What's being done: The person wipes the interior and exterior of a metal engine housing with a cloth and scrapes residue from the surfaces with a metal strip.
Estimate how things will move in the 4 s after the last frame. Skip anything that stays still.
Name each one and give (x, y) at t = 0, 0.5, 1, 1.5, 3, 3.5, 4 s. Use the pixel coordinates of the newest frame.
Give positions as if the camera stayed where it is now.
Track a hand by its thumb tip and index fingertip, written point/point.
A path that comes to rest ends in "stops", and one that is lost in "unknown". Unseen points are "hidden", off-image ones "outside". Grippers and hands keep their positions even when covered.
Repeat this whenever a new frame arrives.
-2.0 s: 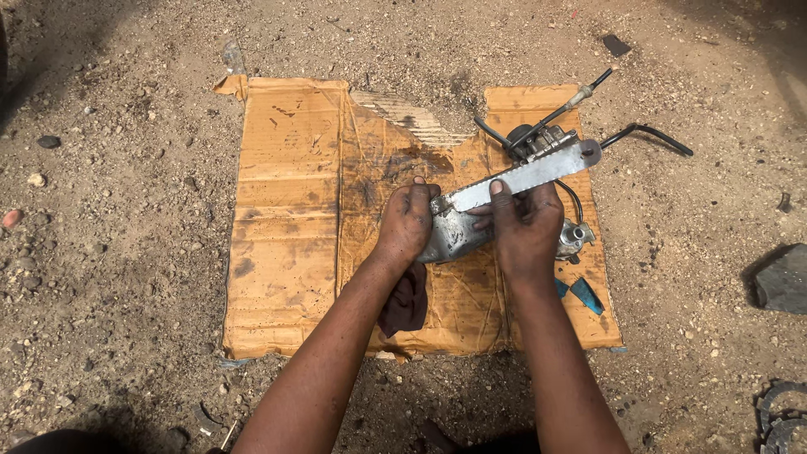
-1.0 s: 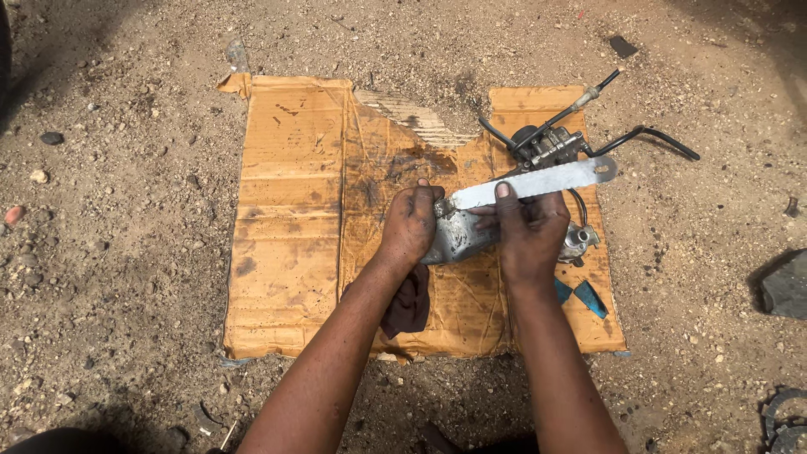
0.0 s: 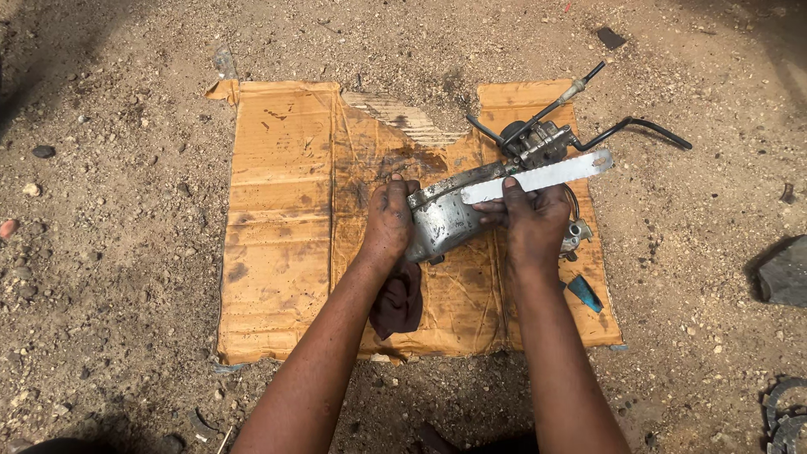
silver metal engine housing: (451, 214) (447, 212) (456, 212) (450, 212) (451, 209) (444, 217) (436, 208)
serrated metal strip: (536, 178) (514, 179) (553, 176) (518, 177) (530, 175) (535, 172) (602, 178)
left hand: (398, 175)/(416, 186) (396, 176)/(416, 188) (399, 176)/(421, 189) (399, 175)/(418, 188) (399, 175)/(418, 187) (401, 176)/(419, 190) (389, 133)/(405, 176)
right hand: (510, 179)/(517, 173) (483, 185)/(488, 178) (521, 173)/(530, 167) (493, 177)/(497, 171) (501, 176)/(502, 177) (508, 168)/(507, 173) (581, 169)/(577, 174)

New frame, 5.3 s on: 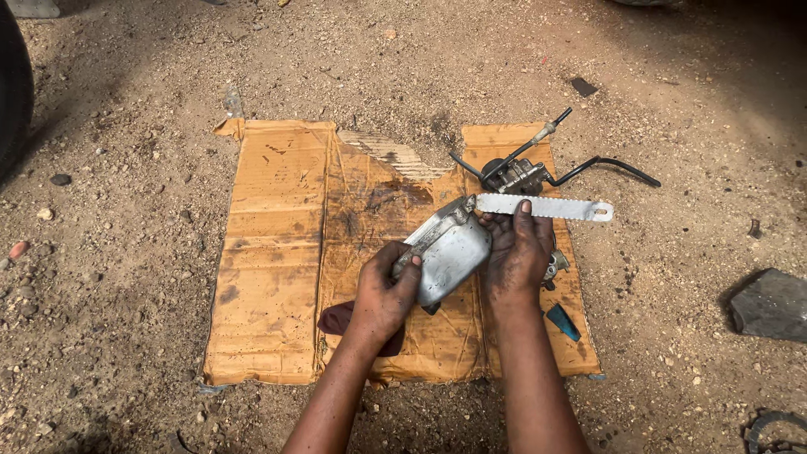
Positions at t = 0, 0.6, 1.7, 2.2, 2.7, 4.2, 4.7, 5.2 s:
serrated metal strip: (545, 207) (546, 199) (491, 211) (491, 210) (488, 203) (493, 199) (490, 199) (476, 203)
left hand: (418, 261)/(419, 262) (416, 247)/(412, 252) (427, 255)/(414, 251) (429, 250)/(415, 250) (427, 250)/(412, 246) (418, 242)/(420, 242) (418, 239)/(419, 237) (413, 237)/(418, 237)
right hand: (527, 203)/(523, 197) (512, 199)/(509, 196) (461, 220)/(460, 229) (467, 217)/(465, 230) (466, 213)/(462, 223) (470, 211)/(464, 225) (470, 213)/(464, 227) (454, 220)/(450, 233)

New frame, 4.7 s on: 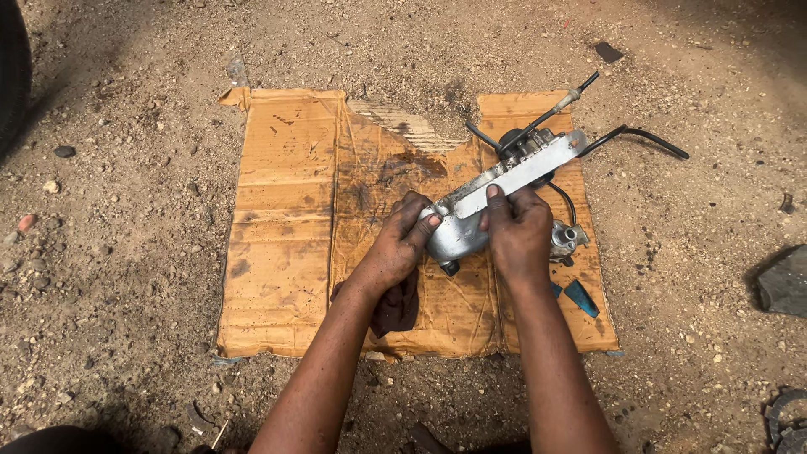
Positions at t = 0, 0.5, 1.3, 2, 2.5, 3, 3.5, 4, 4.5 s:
serrated metal strip: (520, 174) (505, 178) (525, 178) (529, 179) (492, 211) (549, 190) (529, 190) (531, 199) (533, 202)
right hand: (498, 189)/(491, 203) (481, 195)/(476, 209) (493, 192)/(486, 203) (498, 182)/(486, 195) (466, 208)/(463, 211) (506, 191)/(493, 222) (492, 194)/(483, 220) (491, 199)/(476, 227) (492, 202)/(480, 219)

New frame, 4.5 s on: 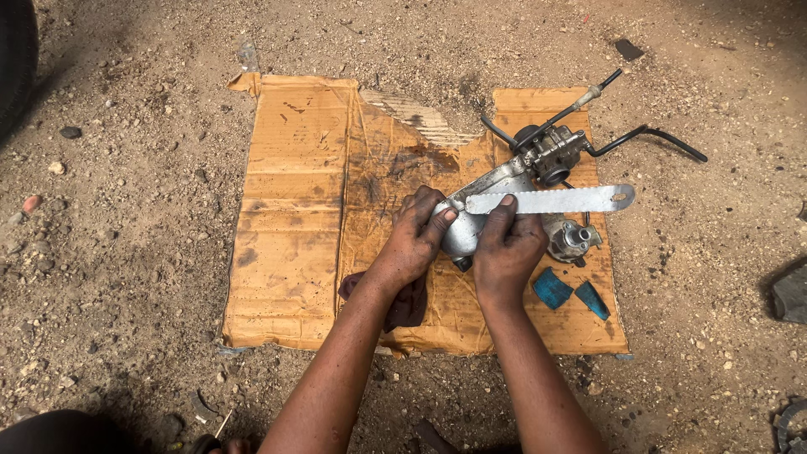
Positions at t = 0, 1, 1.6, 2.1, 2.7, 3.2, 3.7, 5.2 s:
silver metal engine housing: (479, 217) (484, 201) (484, 199) (485, 199) (483, 196) (475, 216) (489, 212) (472, 222)
serrated metal strip: (550, 201) (533, 200) (546, 212) (535, 207) (535, 201) (549, 173) (581, 184) (552, 211)
left hand: (455, 212)/(449, 209) (456, 216)/(453, 208) (461, 215)/(452, 210) (462, 215)/(454, 211) (461, 213)/(450, 211) (459, 212)/(451, 202) (483, 206)/(458, 196) (441, 178)/(439, 208)
right hand: (507, 199)/(493, 216) (490, 200)/(475, 220) (498, 204)/(491, 225) (489, 198)/(481, 214) (489, 197)/(482, 218) (492, 178)/(487, 202) (534, 171)/(539, 157) (525, 189)/(515, 202)

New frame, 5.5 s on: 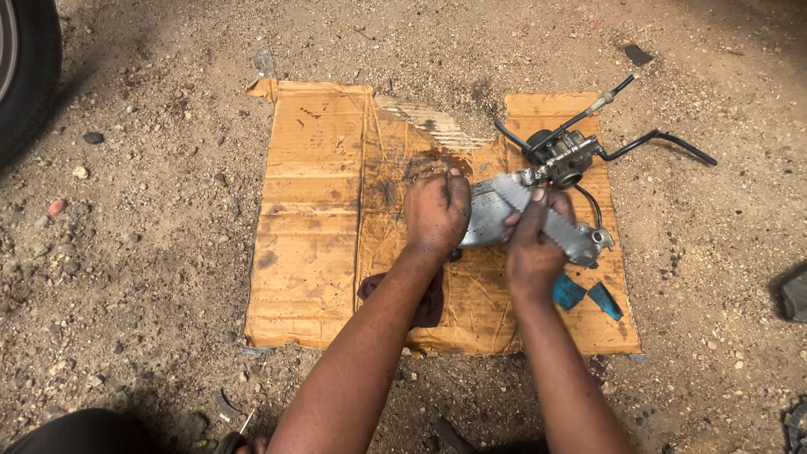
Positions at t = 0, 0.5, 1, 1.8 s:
silver metal engine housing: (482, 213) (485, 210) (483, 207) (448, 212)
serrated metal strip: (545, 219) (544, 215) (541, 216) (557, 208)
left hand: (456, 168)/(454, 195) (455, 166)/(452, 196) (452, 165)/(453, 197) (380, 185)/(400, 202)
right hand: (536, 190)/(526, 200) (522, 193)/(509, 205) (517, 201)/(506, 210) (550, 183)/(533, 176)

